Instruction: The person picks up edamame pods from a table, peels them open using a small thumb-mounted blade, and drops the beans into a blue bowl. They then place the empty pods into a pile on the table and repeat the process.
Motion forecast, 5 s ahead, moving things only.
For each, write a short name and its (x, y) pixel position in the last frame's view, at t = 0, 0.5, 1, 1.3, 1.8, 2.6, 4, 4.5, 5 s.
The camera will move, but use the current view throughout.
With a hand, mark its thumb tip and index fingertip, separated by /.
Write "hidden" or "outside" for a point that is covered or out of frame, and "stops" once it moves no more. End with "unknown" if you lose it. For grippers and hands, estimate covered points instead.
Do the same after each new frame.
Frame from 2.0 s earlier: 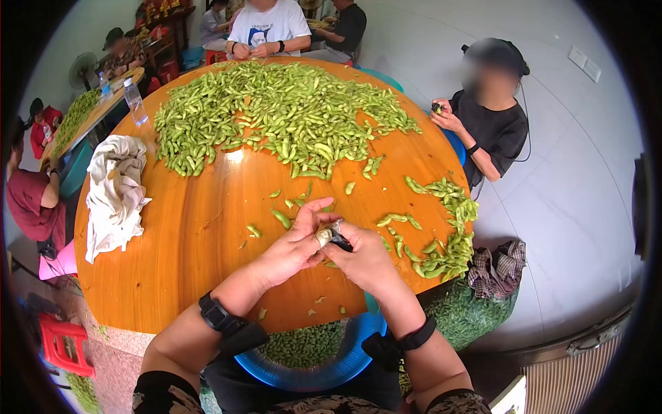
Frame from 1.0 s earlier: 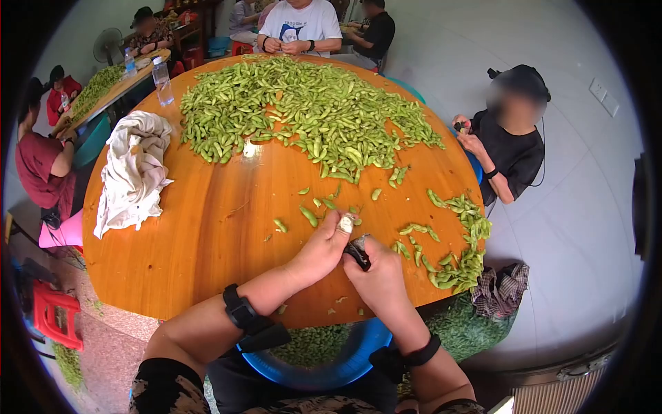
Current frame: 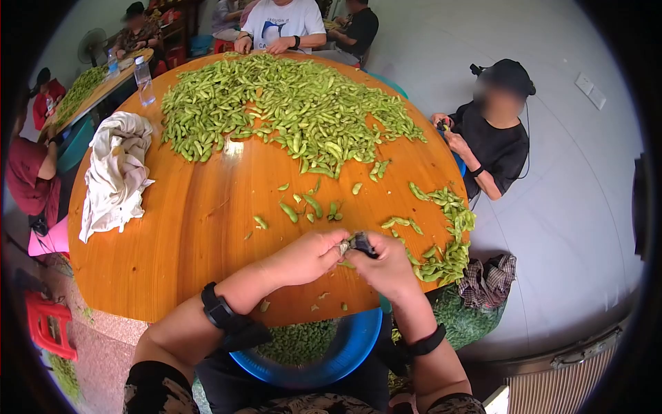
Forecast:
teal-handled peeling blade: (364, 245) (402, 240) (371, 269) (367, 274) (350, 272) (363, 245) (347, 267) (397, 266) (379, 265)
green edamame pod: (346, 247) (372, 241) hidden hidden hidden hidden hidden hidden hidden
green edamame pod: (289, 211) (289, 210) (317, 226) (335, 240) (327, 235) (331, 240) (327, 257) (376, 261) hidden
green edamame pod: (313, 205) (313, 205) (313, 205) (313, 205) (313, 205) (313, 205) (313, 205) (313, 205) (327, 221)
left hand: (341, 252)/(348, 243) (309, 246)/(317, 242) (312, 232)/(330, 219) (327, 253)/(350, 228) (321, 245)/(339, 227) (328, 239)/(335, 232) (329, 256)/(339, 247) (299, 226)/(309, 221) (324, 229)/(338, 216)
right hand: (349, 250)/(353, 253) (397, 246)/(397, 240) (360, 251)/(351, 248) (352, 254)/(347, 262) (341, 243)/(338, 251) (358, 247)/(357, 246) (341, 267)/(341, 265) (394, 268)/(398, 268) (367, 250)/(361, 251)

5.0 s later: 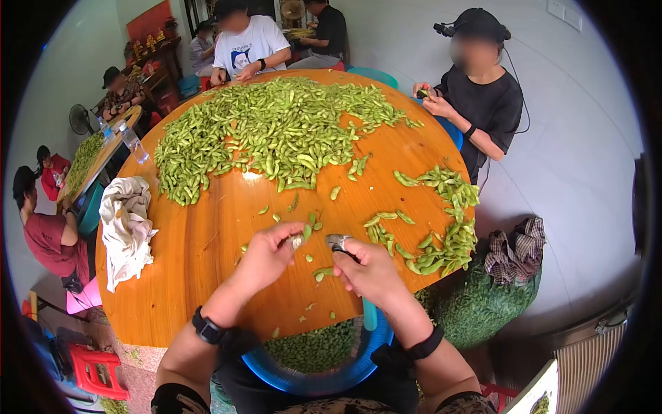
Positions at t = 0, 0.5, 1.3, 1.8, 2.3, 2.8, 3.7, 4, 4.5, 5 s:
teal-handled peeling blade: (354, 269) (337, 283) (335, 276) (326, 279) (330, 274) (324, 279) (327, 279) (327, 281) (335, 269) (339, 283)
green edamame pod: (306, 233) (311, 253) (306, 242) (302, 250) (307, 240) (305, 243) (302, 241) (303, 247) (318, 270) (321, 271)
left hand: (296, 243)/(307, 228) (299, 263)/(313, 239) (298, 250)/(309, 232) (299, 255)/(310, 242) (302, 254)/(311, 233) (296, 258)/(304, 234) (298, 248)/(309, 248) (294, 246)/(304, 253) (305, 274)/(310, 266) (306, 274)/(306, 261)
right hand: (337, 257)/(333, 259) (321, 262)/(319, 268) (315, 251)/(308, 254) (309, 260)/(304, 264) (316, 246)/(308, 247) (308, 257)/(304, 261) (310, 256)/(304, 255) (312, 257)/(307, 259) (317, 266)/(322, 265) (321, 265)/(329, 272)

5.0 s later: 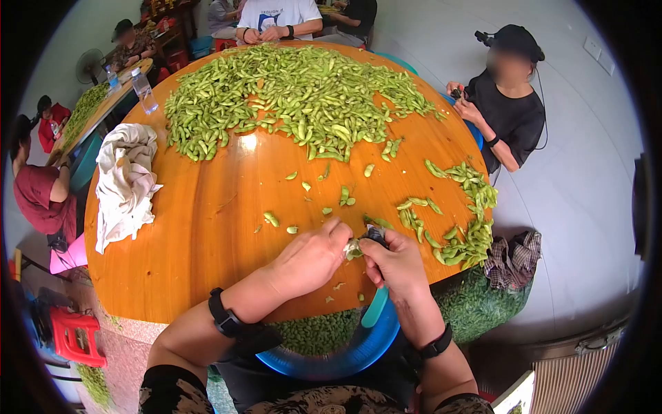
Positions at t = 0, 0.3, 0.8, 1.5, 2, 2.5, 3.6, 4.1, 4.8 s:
teal-handled peeling blade: (380, 264) (376, 275) (420, 243) (374, 269) (368, 271) (372, 272) (369, 270) (376, 264) (368, 266)
green edamame pod: (353, 249) (350, 251) (397, 236) hidden hidden hidden hidden hidden hidden
short edamame pod: (271, 218) (271, 218) (271, 219) (339, 234) (338, 239) (339, 236) (347, 222) (345, 216) (332, 234)
left hand: (341, 251)/(343, 237) (340, 247)/(346, 240) (287, 264)/(307, 246) (337, 245)/(354, 225) (334, 243)/(350, 228) (338, 236)/(353, 226) (335, 237)/(349, 224) (340, 227)/(345, 222) (326, 233)/(343, 230)
right hand: (363, 243)/(369, 252) (358, 246)/(364, 254) (414, 236)/(409, 234) (360, 250)/(349, 245) (353, 246)/(349, 248) (357, 241)/(352, 240) (356, 241)/(349, 238) (358, 231)/(350, 229) (351, 249)/(343, 244)

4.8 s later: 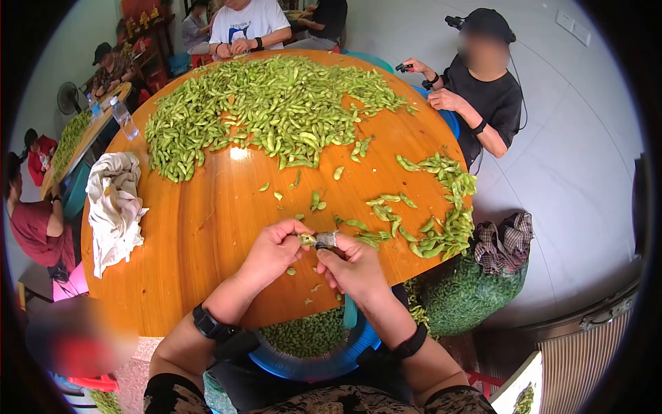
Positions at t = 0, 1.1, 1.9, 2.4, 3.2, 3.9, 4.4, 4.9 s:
teal-handled peeling blade: (338, 267) (390, 241) (361, 228) (359, 235) (362, 224) (361, 224) (359, 231) (406, 216)
short edamame pod: (307, 239) (371, 238) hidden hidden hidden hidden hidden hidden
short edamame pod: (314, 200) (323, 185) (333, 199) (334, 208) (330, 201) (333, 203) (331, 209) (394, 209)
left hand: (298, 239)/(313, 235) (318, 187)/(319, 181) (327, 214)/(336, 198) (328, 218)/(338, 204) (325, 205)/(336, 201) (325, 210)/(327, 204) (324, 215)/(334, 208) (301, 249)/(305, 242)
right hand: (320, 252)/(313, 248) (384, 240)/(385, 236) (344, 212)/(335, 213) (344, 214)/(338, 219) (345, 211)/(338, 207) (346, 214)/(341, 212) (343, 217)/(336, 216) (400, 215)/(400, 213)

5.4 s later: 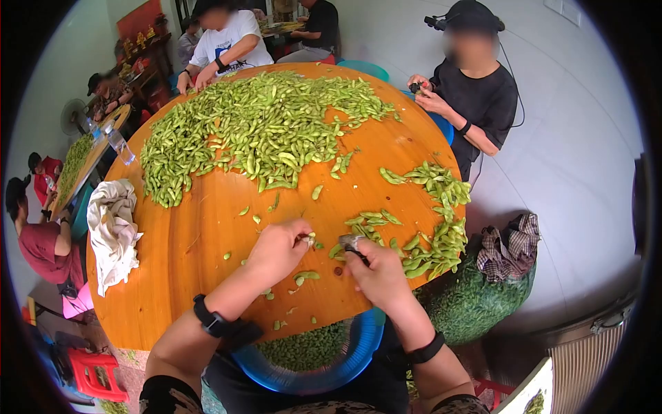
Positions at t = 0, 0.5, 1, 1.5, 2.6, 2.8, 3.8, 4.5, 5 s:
teal-handled peeling blade: (358, 256) (344, 276) (341, 273) (335, 276) (382, 258) (390, 255) stops
small edamame pod: (311, 237) (315, 249) (315, 255) (307, 256) hidden hidden hidden hidden hidden
shelled green beans: hidden hidden hidden hidden (255, 269) (255, 269) (284, 274) (260, 279) (260, 279)
left hand: (305, 243)/(307, 236) (309, 256)/(318, 241) (314, 266)/(321, 248) (301, 261)/(312, 254) (325, 264)/(324, 255) (360, 267)/(364, 252) (277, 271)/(280, 264) (232, 261)/(243, 241) (228, 280)/(229, 267)
right hand: (348, 256)/(343, 248) (326, 263)/(319, 264) (322, 264)/(315, 260) (318, 267)/(312, 266) (383, 264)/(387, 263) (387, 260)/(394, 260) stops

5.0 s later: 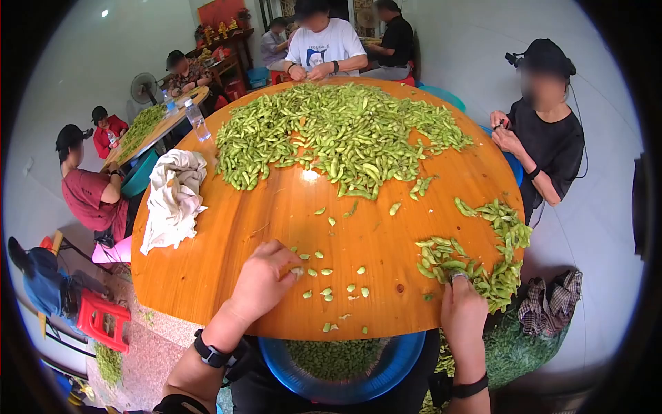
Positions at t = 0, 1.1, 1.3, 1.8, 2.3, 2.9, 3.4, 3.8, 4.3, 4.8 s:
teal-handled peeling blade: (454, 278) (453, 279) (452, 280) (454, 282) (456, 280) (416, 297) (405, 299) (406, 295) (406, 284) (456, 272)
short edamame pod: (394, 208) (394, 208) (394, 208) (394, 208) (398, 206) (398, 270) (391, 270) (392, 267) (385, 260) (447, 259)
shelled green beans: (321, 275) (359, 289) (350, 320) hidden hidden hidden hidden hidden hidden hidden
left hand: (292, 272)/(298, 260) (362, 283)/(377, 272) (364, 305)/(382, 299) (358, 327)/(363, 324) (397, 213)/(391, 206) (381, 275)/(404, 261) (380, 278)/(399, 260) (379, 272)/(396, 261) (377, 265)/(389, 260) (364, 280)/(376, 273)
right hand: (449, 287)/(455, 289) (450, 288)/(454, 290) (451, 288)/(456, 289) (450, 290)/(456, 288) (453, 291)/(457, 287) (404, 284)/(400, 288) (394, 284)/(388, 282) (396, 275)/(390, 275) (390, 273)/(386, 268) (452, 272)/(453, 269)

